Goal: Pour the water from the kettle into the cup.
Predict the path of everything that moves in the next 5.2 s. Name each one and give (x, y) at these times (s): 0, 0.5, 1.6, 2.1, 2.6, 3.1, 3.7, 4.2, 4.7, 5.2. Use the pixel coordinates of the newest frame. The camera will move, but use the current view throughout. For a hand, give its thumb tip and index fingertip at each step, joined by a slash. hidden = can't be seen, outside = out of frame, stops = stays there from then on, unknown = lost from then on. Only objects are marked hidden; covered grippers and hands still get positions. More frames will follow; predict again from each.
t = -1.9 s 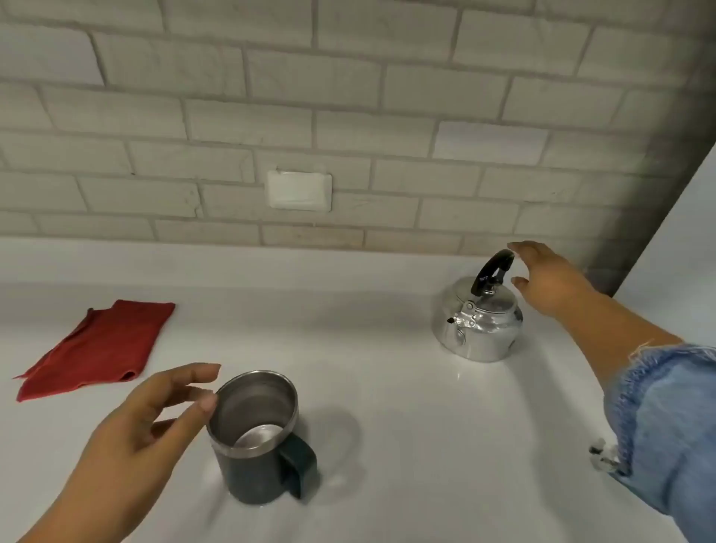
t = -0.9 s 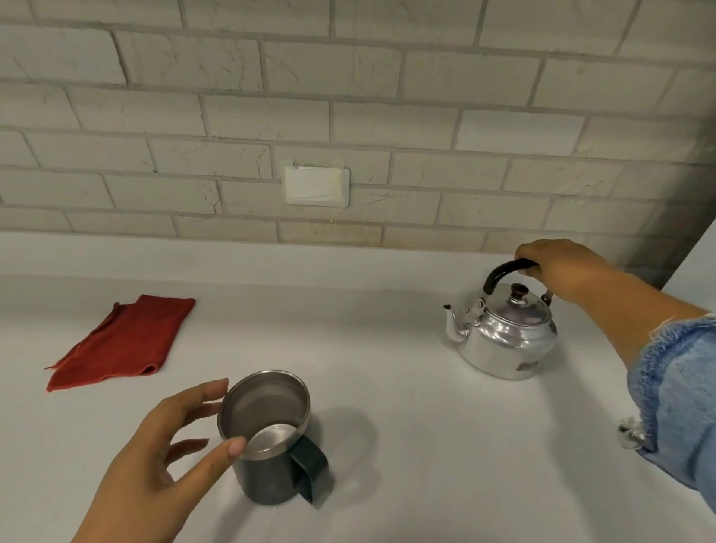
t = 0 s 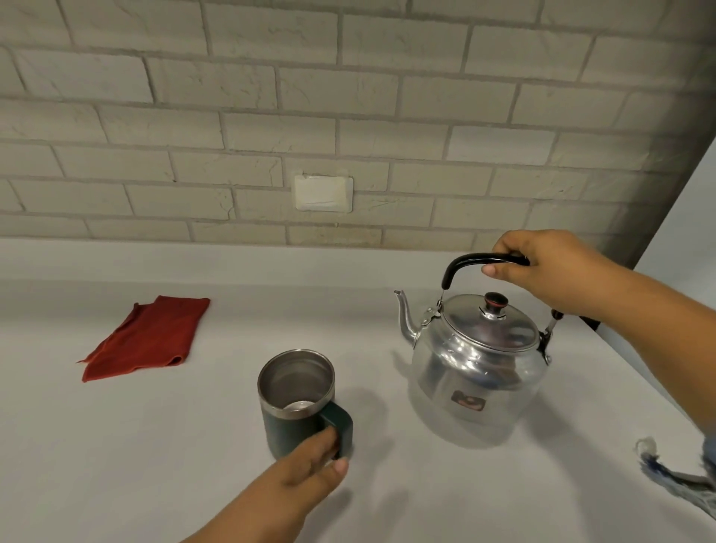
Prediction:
silver metal kettle: (479, 362) (453, 388) (429, 399) (439, 408) (453, 411) (458, 415) (460, 414) stops
left hand: (353, 476)/(346, 417) (302, 434)/(323, 448) (250, 414)/(249, 456) stops
right hand: (482, 268)/(493, 270) (448, 286)/(455, 285) (381, 312)/(363, 293) (384, 320)/(364, 303) (390, 321)/(371, 306) (392, 324)/(372, 307) (393, 323)/(373, 310) stops

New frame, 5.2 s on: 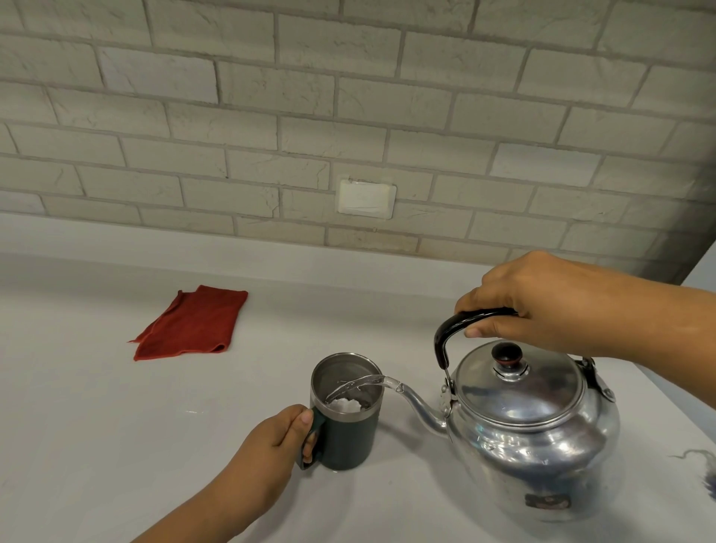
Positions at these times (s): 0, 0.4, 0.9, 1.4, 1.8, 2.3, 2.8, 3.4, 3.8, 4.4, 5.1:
silver metal kettle: (530, 423) (533, 423) (534, 423) (531, 423) (528, 422) (511, 423) (498, 412) (507, 402) (505, 391) (510, 366) (508, 362)
left hand: (304, 402)/(305, 442) (304, 402)/(305, 444) (304, 402)/(305, 442) (304, 402)/(305, 443) (304, 403)/(305, 444) (306, 405)/(305, 447) (308, 404)/(307, 444) (292, 392)/(294, 412) (308, 409)/(301, 431) (311, 408)/(294, 435) (302, 395)/(297, 423)
right hand: (461, 331)/(441, 319) (460, 331)/(440, 317) (460, 332)/(439, 320) (460, 334)/(440, 320) (459, 331)/(438, 319) (455, 333)/(434, 316) (467, 323)/(457, 311) (487, 318)/(493, 312) (499, 311)/(502, 308) (509, 304)/(514, 306) (507, 304)/(511, 305)

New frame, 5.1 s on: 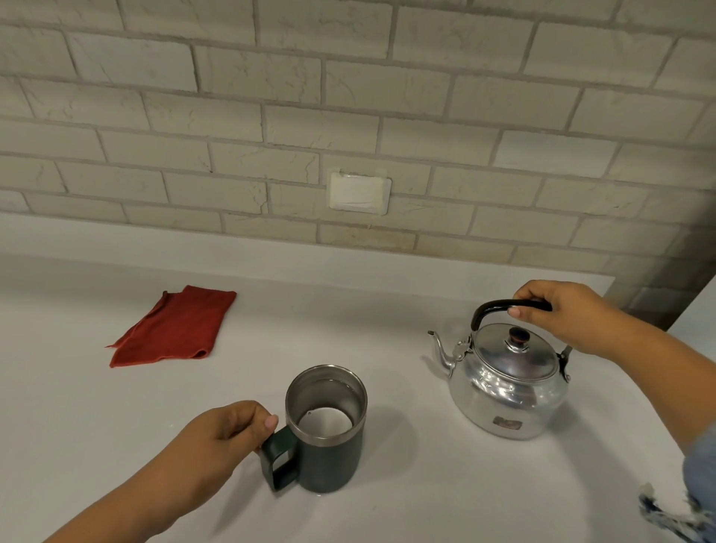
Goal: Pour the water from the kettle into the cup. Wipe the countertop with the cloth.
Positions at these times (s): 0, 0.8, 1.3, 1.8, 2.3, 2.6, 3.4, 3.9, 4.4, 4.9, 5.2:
silver metal kettle: (508, 375) (504, 375) (508, 335) (507, 309) stops
red cloth: (176, 326) (176, 326) (176, 326) (176, 326) (176, 326) (176, 326) (176, 326) (181, 347) (154, 389) (171, 471) (396, 503)
left hand: (275, 414)/(268, 445) (303, 354)/(292, 370) (323, 325)/(310, 333) (282, 354)/(272, 363) (269, 374)/(275, 379) (270, 370)/(275, 375) (204, 373)/(200, 351) (164, 377)/(177, 371) (121, 328)/(141, 333) (71, 406)/(107, 416) (269, 480)/(312, 464)
right hand: (508, 311)/(512, 312) (517, 299)/(520, 316) (522, 269)/(526, 284) (519, 252)/(522, 264) (521, 250)/(523, 259) (520, 251)/(521, 259) (444, 301)/(433, 301) (379, 353)/(363, 357) (247, 381)/(237, 373) (184, 447)/(178, 441) (441, 427)/(407, 422)

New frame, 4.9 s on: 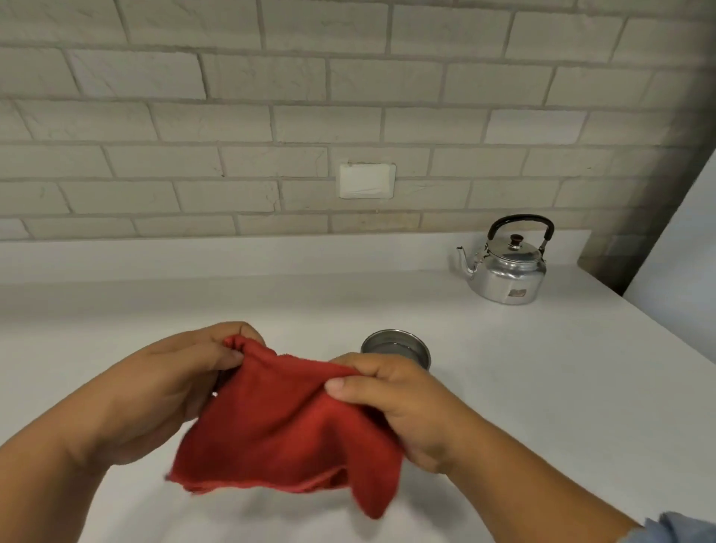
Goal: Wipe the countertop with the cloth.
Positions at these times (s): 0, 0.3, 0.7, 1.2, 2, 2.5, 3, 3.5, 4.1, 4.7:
red cloth: (293, 428) (495, 409) outside outside (654, 412) (613, 381) (552, 333) (530, 329) (509, 352) (583, 393)
left hand: (239, 369)/(256, 378) (415, 395)/(435, 384) (511, 392)/(526, 391) (519, 415)/(547, 412) (533, 412)/(556, 403) (512, 411)/(499, 370) (496, 389)/(477, 417) (495, 384)/(482, 416) (509, 378)/(506, 365) (424, 325)/(445, 313)
right hand: (326, 392)/(312, 392) (527, 340)/(498, 343) outside (691, 421)/(699, 400) (622, 410)/(605, 378) (592, 374)/(578, 350) (536, 325)/(526, 304) (515, 320)/(502, 302) (496, 350)/(477, 329) (561, 374)/(541, 356)

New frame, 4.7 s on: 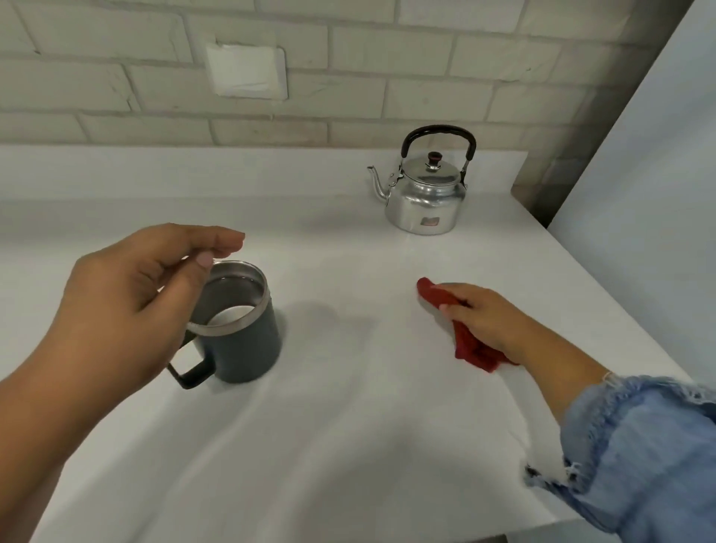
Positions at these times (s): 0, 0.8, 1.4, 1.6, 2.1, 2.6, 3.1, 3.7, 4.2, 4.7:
red cloth: (463, 328) (424, 354) (343, 372) (325, 391) (266, 442) (167, 468) (102, 419) (76, 362) (108, 293) outside
left hand: (199, 252)/(239, 236) (170, 308)/(183, 343) (180, 326)/(179, 368) (178, 325)/(179, 365) (107, 332)/(127, 358) outside outside outside outside outside
right hand: (441, 309)/(427, 290) (401, 360)/(398, 333) (317, 384)/(311, 351) (310, 398)/(296, 365) (245, 451)/(229, 413) (133, 494)/(121, 437) (62, 425)/(59, 379) (24, 370)/(31, 335) (65, 287)/(82, 263) outside

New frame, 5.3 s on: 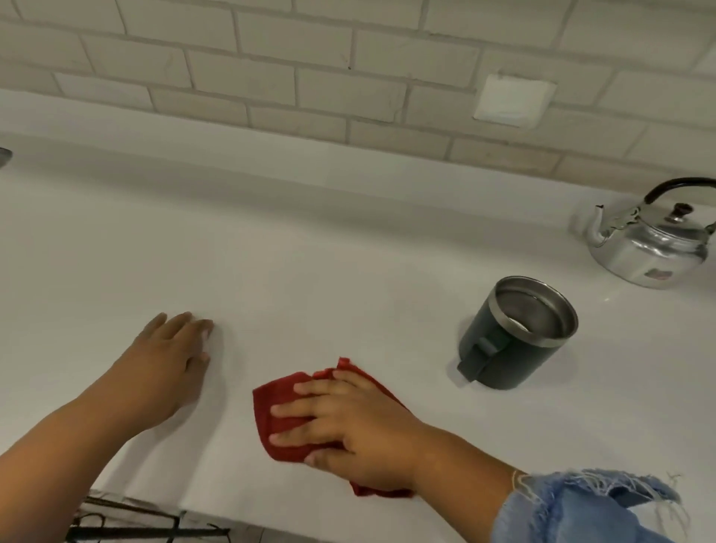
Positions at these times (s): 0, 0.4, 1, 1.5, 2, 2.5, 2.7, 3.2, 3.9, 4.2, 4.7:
red cloth: (324, 421) (510, 444) (642, 417) (538, 320) (487, 280) (509, 252) (463, 249) (456, 295) (596, 407) (533, 445) (362, 394)
left hand: (197, 358)/(205, 331) (301, 330)/(314, 304) (378, 329)/(385, 308) (352, 326)/(344, 305) (347, 338)/(343, 312) (346, 332)/(343, 307) (346, 330)/(344, 305) (343, 323)/(345, 296) (365, 350)/(363, 324) (329, 342)/(338, 314) (288, 329)/(307, 311)
right hand: (304, 449)/(274, 430) (487, 444)/(461, 414) (618, 401)/(590, 369) (502, 316)/(484, 291) (470, 285)/(447, 271) (491, 245)/(481, 229) (443, 247)/(427, 233) (456, 320)/(431, 310) (577, 413)/(543, 395) (514, 440)/(470, 400) (330, 367)/(334, 332)

